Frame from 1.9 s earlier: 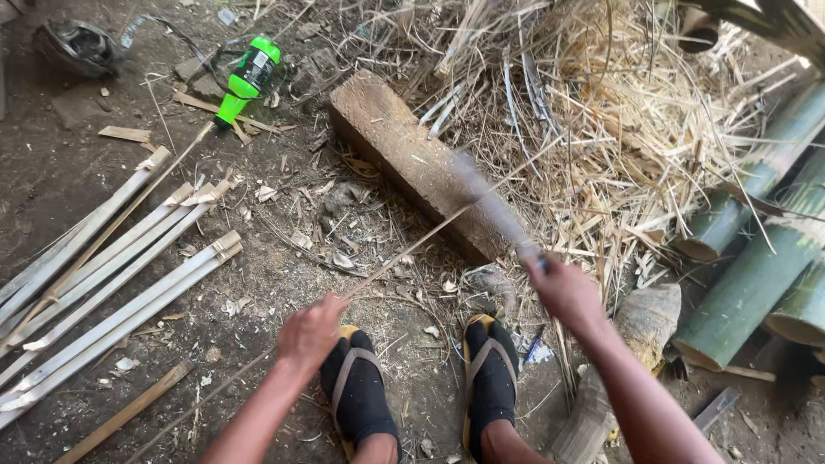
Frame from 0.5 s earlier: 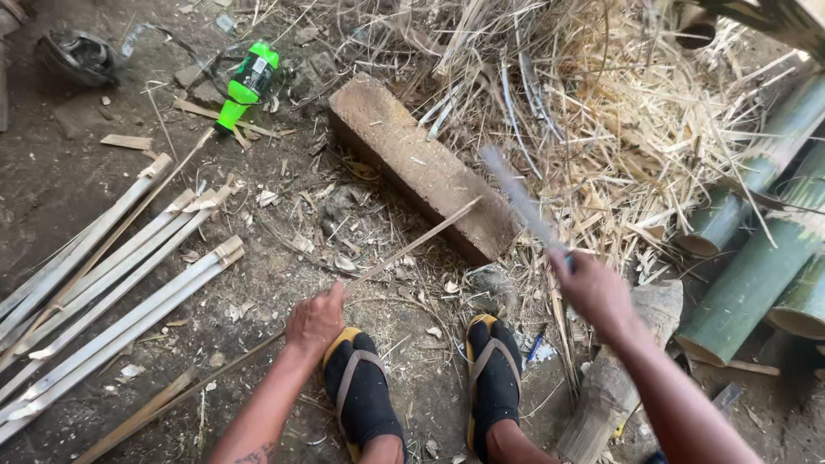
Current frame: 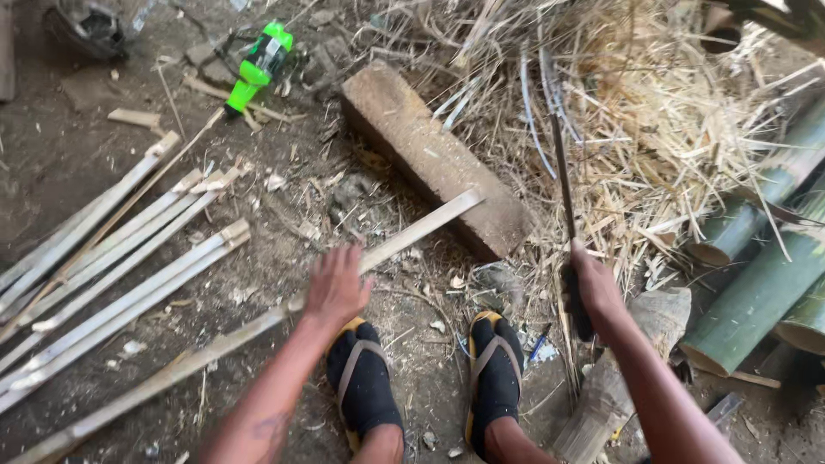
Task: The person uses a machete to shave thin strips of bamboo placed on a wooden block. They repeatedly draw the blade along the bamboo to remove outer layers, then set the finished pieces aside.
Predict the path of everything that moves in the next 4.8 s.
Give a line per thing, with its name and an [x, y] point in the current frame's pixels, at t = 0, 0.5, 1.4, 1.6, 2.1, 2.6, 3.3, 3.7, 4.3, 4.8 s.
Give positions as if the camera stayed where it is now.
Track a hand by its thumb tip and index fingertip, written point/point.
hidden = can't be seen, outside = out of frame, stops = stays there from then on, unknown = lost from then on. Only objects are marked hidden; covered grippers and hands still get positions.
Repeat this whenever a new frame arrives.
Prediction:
machete: [567, 206] [387, 254] [259, 314] [262, 325] [252, 310] [284, 283] [551, 226] [514, 246] [557, 251] [511, 256]
thin bamboo strip: [277, 316] outside outside outside [145, 331] stops
thin bamboo strip: [110, 223] [110, 223] [110, 223] [110, 223] [110, 223] outside [435, 195] [458, 173] [510, 159] [510, 159]
left hand: [369, 276]/[359, 247] [335, 328]/[333, 326] [157, 343]/[145, 330] [179, 383]/[159, 381] [130, 327]/[86, 294] [123, 290]/[98, 276] [304, 261]/[284, 219] [323, 236]/[319, 241] [460, 278]/[456, 268] [423, 258]/[424, 265]
right hand: [573, 245]/[563, 276] [427, 295]/[434, 321] [291, 369]/[314, 354] [292, 373]/[315, 358] [277, 365]/[299, 353] [313, 349]/[329, 336] [490, 302]/[495, 298] [478, 294]/[478, 297] [503, 297]/[506, 299] [488, 309]/[489, 313]

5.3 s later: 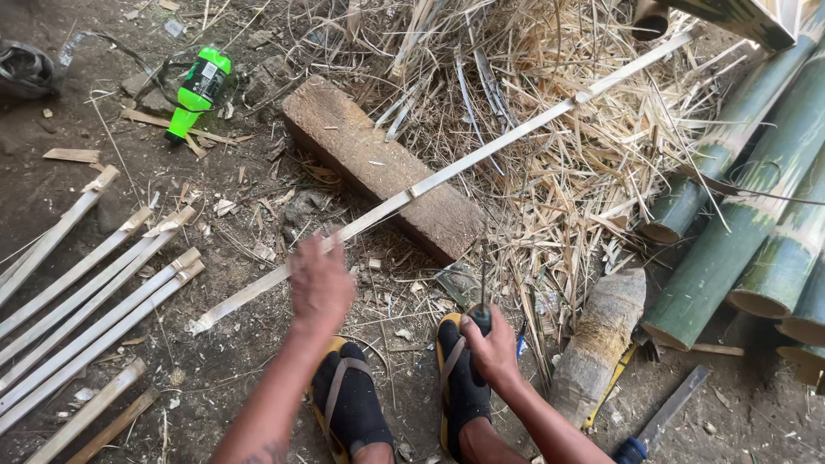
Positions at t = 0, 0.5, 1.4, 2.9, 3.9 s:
machete: [483, 290] [442, 247] [455, 242] [429, 249] [439, 225]
thin bamboo strip: [446, 174] [458, 182] [450, 199] [438, 210] [409, 224]
left hand: [346, 274]/[332, 233] [345, 291]/[334, 292] [325, 311]/[316, 311] [316, 299]/[311, 308] [291, 324]/[291, 319]
right hand: [464, 318]/[473, 322] [458, 314]/[481, 314] [475, 306]/[495, 304] [448, 295]/[472, 299] [465, 273]/[481, 279]

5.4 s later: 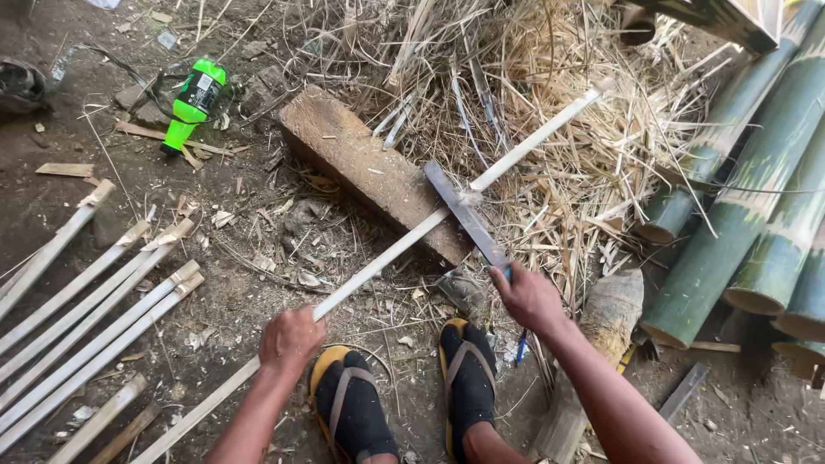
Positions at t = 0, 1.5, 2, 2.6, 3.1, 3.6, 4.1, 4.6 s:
machete: [472, 224] [459, 237] [538, 211] [485, 212] [526, 206] [526, 191] [472, 222] [463, 237]
thin bamboo strip: [374, 268] [337, 293] [321, 313] [325, 301] [312, 306] [310, 298] [351, 284] [339, 297]
left hand: [319, 318]/[309, 323] [303, 303]/[298, 302] [249, 350]/[245, 340] [308, 319]/[299, 334] [285, 322]/[280, 338] [278, 327]/[273, 345] [335, 303]/[325, 306] [332, 305]/[324, 303]
right hand: [492, 275]/[509, 286] [484, 293]/[503, 303] [535, 251]/[545, 272] [510, 253]/[532, 268] [525, 249]/[535, 277] [533, 240]/[545, 264] [499, 278]/[520, 267] [473, 295]/[494, 304]

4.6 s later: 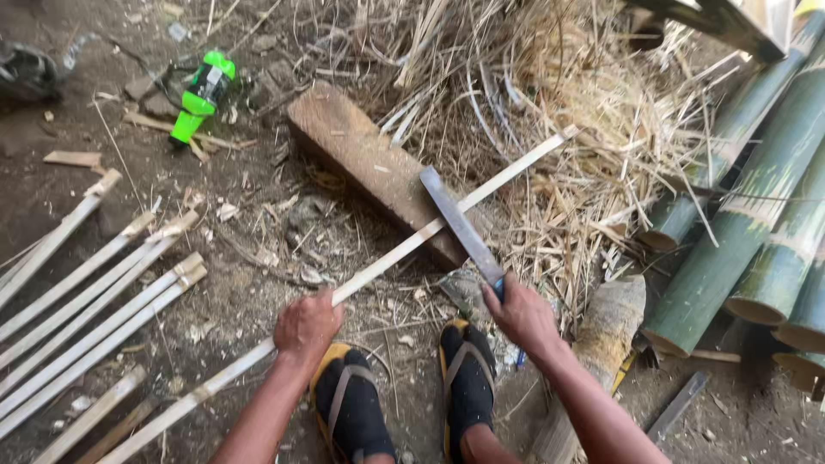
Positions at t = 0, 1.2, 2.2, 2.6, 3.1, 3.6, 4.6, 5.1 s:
machete: [467, 236] [411, 274] [469, 222] [480, 207] [422, 287] [471, 230] [421, 298] [415, 295]
thin bamboo strip: [342, 294] [318, 297] [315, 303] [290, 311] [308, 321] [283, 322] [302, 324] [290, 326]
left hand: [335, 302]/[327, 299] [320, 299]/[316, 304] [326, 306]/[323, 314] [290, 323]/[286, 334] [317, 308]/[311, 301] [283, 324]/[287, 308] [295, 331]/[292, 316] [283, 328]/[282, 319]
right hand: [477, 294]/[497, 303] [449, 312]/[467, 304] [493, 279]/[512, 283] [493, 278]/[510, 280] [473, 306]/[489, 301] [493, 289]/[503, 297] [466, 329]/[482, 313] [456, 333]/[477, 322]

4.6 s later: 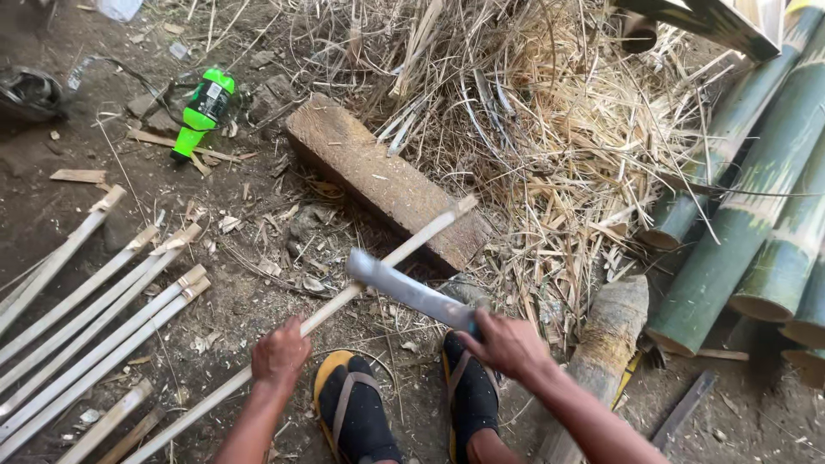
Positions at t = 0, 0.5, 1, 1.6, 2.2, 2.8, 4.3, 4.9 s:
machete: [423, 299] [416, 296] [469, 248] [463, 262] [466, 262] [415, 301] [408, 295] [441, 254]
thin bamboo strip: [307, 327] [296, 330] [295, 331] [369, 301] [469, 216] [457, 222] [447, 226] [426, 238]
left hand: [300, 334]/[297, 320] [289, 332]/[287, 323] [281, 350]/[280, 339] [373, 329]/[349, 281] [369, 300]/[364, 262] [366, 304]/[358, 317] [365, 302]/[358, 318] [342, 317]/[329, 340]
right hand: [467, 329]/[483, 313] [457, 333]/[478, 322] [493, 302]/[511, 307] [469, 323]/[490, 330] [472, 329]/[498, 328] [458, 329]/[484, 329] [453, 316]/[477, 319] [472, 285]/[491, 308]

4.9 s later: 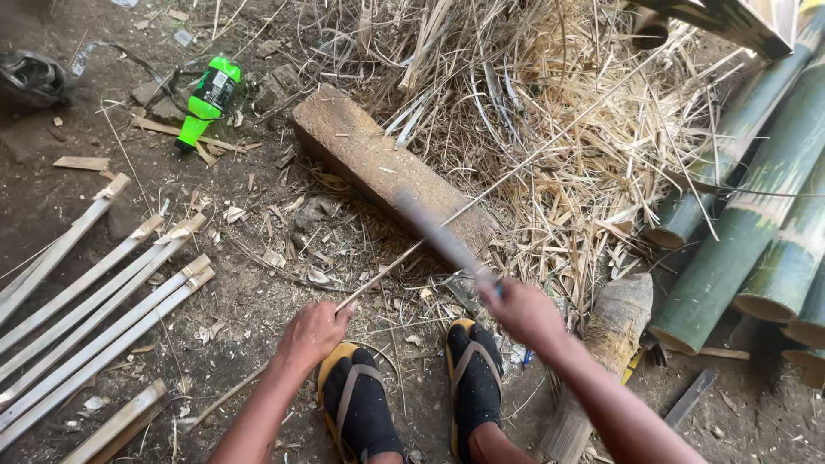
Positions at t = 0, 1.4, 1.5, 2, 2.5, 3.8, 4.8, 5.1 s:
machete: [451, 247] [423, 277] [416, 280] [417, 268] [449, 230] [419, 276] [482, 204] [470, 213]
thin bamboo strip: [436, 231] [454, 209] [457, 209] [446, 207] [453, 200] [468, 207] [417, 239] [425, 240]
left hand: [348, 308]/[334, 330] [363, 300]/[364, 302] [365, 301]/[365, 304] [359, 299]/[361, 305] [346, 307]/[349, 306] [369, 280]/[365, 286] [327, 319]/[313, 338] [415, 250]/[416, 264]
right hand: [483, 281]/[501, 304] [456, 321]/[485, 326] [456, 317]/[479, 328] [451, 307]/[475, 321] [467, 277]/[494, 288] [460, 308]/[487, 309] [503, 243]/[525, 266] [490, 258]/[506, 273]

